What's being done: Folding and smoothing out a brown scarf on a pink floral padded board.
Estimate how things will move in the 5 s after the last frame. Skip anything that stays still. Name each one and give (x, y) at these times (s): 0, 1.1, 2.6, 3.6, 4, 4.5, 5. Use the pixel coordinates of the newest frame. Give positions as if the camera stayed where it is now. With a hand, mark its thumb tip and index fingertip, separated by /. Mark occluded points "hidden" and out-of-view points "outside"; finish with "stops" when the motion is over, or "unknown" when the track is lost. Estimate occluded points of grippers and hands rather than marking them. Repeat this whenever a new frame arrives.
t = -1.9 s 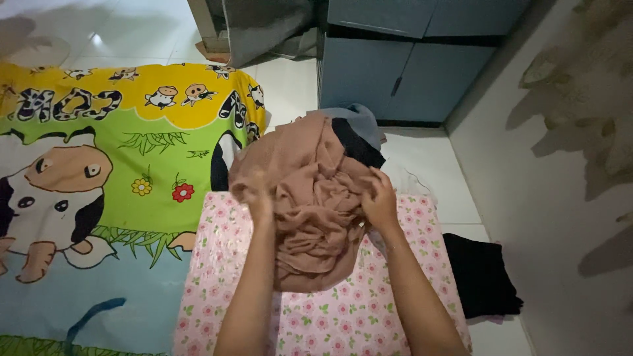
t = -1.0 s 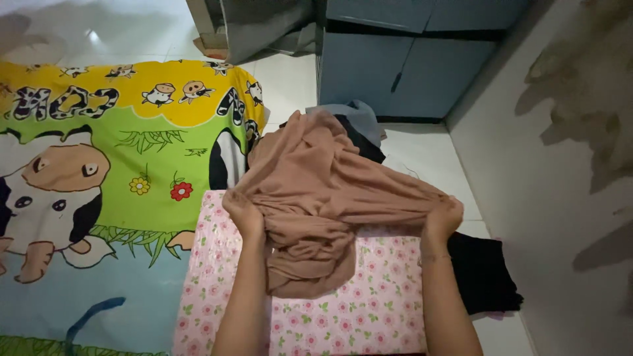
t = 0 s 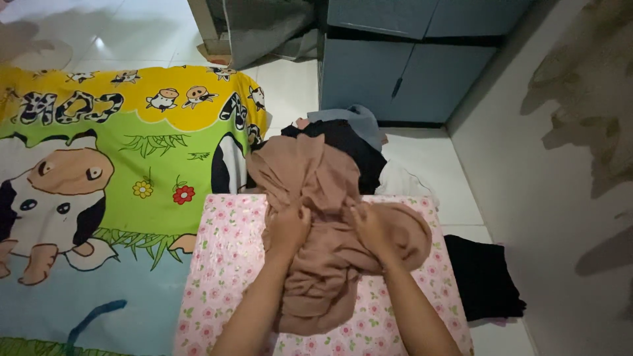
brown scarf: (324, 225) (337, 251) (319, 193) (329, 194) (325, 193) (315, 189) (314, 190)
left hand: (304, 210)/(296, 213) (302, 196)/(299, 197) (337, 223)/(317, 199) (328, 226)/(317, 215) (381, 254)/(375, 211) (357, 238)/(339, 209) (368, 232)/(360, 211)
right hand: (353, 208)/(359, 206) (379, 201)/(387, 193) (354, 177)/(352, 169) (375, 223)/(371, 211) (392, 186)/(390, 174) (367, 261)/(370, 240) (372, 252)/(374, 246)

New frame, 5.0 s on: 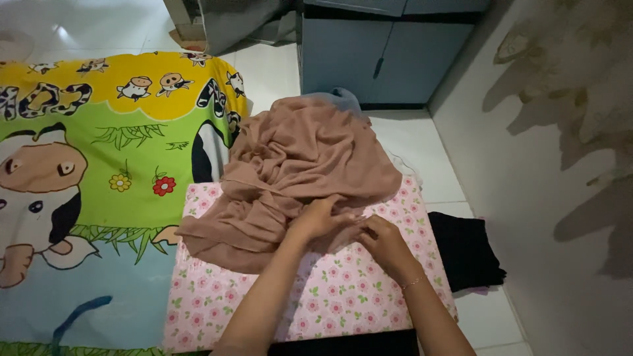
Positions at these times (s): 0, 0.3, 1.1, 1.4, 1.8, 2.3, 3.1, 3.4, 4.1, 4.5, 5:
brown scarf: (297, 178) (297, 178) (297, 179) (298, 177) (311, 186) (314, 182) (309, 180) (303, 176) (304, 141) (330, 181) (323, 180)
left hand: (352, 218)/(345, 198) (348, 228)/(349, 202) (344, 219)/(358, 203) (348, 222)/(351, 198) (314, 225)/(318, 194) (289, 235)/(275, 200) (277, 206)/(257, 185) (276, 222)/(249, 209) (256, 178)/(244, 167) (294, 212)/(282, 222) (295, 180)/(278, 152)
right hand: (357, 237)/(359, 231) (364, 234)/(360, 225) (365, 224)/(363, 217) (372, 209)/(369, 193) (413, 185)/(404, 174) (439, 181)/(429, 161) (328, 193)/(322, 175) (275, 191)/(259, 186) (336, 117)/(330, 95) (395, 203)/(384, 184) (337, 178)/(325, 162)

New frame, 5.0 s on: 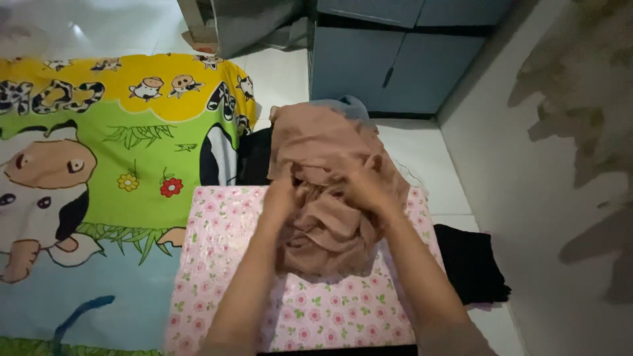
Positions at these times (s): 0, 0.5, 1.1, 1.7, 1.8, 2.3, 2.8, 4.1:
brown scarf: (331, 188) (332, 189) (344, 184) (344, 197) (343, 197) (337, 188) (350, 190) (341, 190)
left hand: (303, 187)/(288, 159) (314, 167)/(303, 156) (260, 179)/(266, 166) (312, 193)/(310, 187) (316, 186)/(313, 187) (360, 230)/(358, 204) (295, 190)/(301, 173) (269, 217)/(265, 208)
right hand: (346, 186)/(335, 170) (336, 166)/(326, 148) (412, 167)/(408, 155) (367, 187)/(369, 187) (374, 178)/(361, 176) (407, 162)/(397, 147) (443, 167)/(438, 157) (432, 202)/(431, 193)

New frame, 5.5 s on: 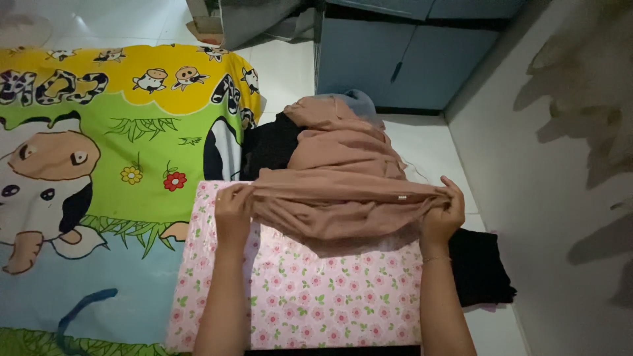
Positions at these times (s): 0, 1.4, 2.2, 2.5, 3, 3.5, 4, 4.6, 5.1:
brown scarf: (341, 180) (334, 177) (333, 181) stops
left hand: (249, 198)/(249, 189) (220, 173)/(222, 165) (233, 196)/(235, 185) (236, 191)/(230, 183) (232, 198)/(229, 177) (232, 197)/(229, 177) (243, 189)/(227, 167) (239, 193)/(226, 170) (300, 197)/(300, 185)
right hand: (442, 195)/(437, 189) (448, 190)/(441, 182) (408, 204)/(415, 193) (412, 208)/(413, 196) (425, 203)/(421, 202) (424, 211)/(418, 200) (401, 211)/(403, 197) (409, 210)/(409, 205) (388, 202)/(390, 193)

